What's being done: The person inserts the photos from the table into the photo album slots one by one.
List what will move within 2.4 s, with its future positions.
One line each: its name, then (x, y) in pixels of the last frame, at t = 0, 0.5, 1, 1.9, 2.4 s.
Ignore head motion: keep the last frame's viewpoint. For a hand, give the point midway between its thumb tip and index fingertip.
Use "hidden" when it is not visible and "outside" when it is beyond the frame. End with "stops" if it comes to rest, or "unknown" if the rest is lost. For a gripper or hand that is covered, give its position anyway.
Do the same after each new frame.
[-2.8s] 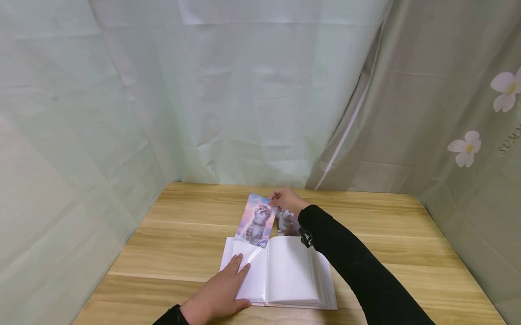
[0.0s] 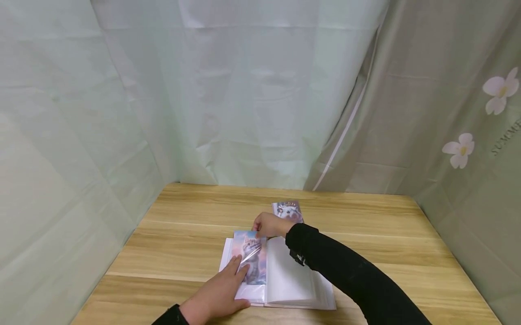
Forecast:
pastel kitten photo: (249, 257) (249, 258) (249, 259) (249, 270) (249, 270)

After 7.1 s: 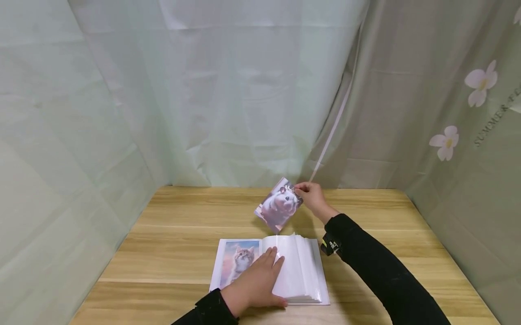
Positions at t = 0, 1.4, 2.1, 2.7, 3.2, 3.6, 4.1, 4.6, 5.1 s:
hamster photo: (278, 206) (283, 216) (280, 216) (279, 222) (280, 228) (281, 236) (282, 247) (282, 253) (282, 257)
right hand: (286, 190) (280, 196) (275, 194) (272, 201) (271, 207) (271, 215) (271, 225) (271, 231) (269, 230)

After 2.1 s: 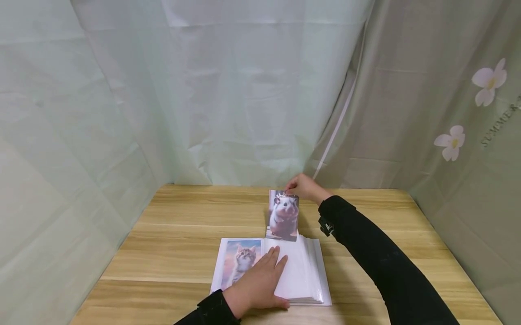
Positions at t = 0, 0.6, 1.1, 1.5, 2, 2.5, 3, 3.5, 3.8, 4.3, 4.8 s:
hamster photo: (282, 216) (281, 222) (282, 228) (283, 236) (284, 247) (284, 254) (284, 257) (284, 260) (285, 263) stops
right hand: (277, 194) (274, 200) (273, 207) (273, 214) (273, 225) (273, 231) (271, 230) (270, 233) stops

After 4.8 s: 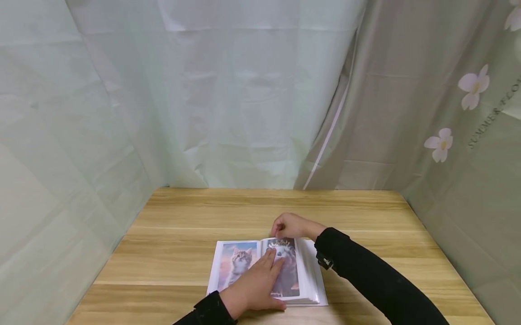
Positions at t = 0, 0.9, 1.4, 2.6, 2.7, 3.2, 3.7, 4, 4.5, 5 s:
white photo album: (265, 273) (265, 273) (265, 273) (265, 273) (265, 273) (265, 272) (264, 270) (268, 270) (286, 269) (289, 268)
right hand: (267, 237) (291, 249) (292, 257) stops

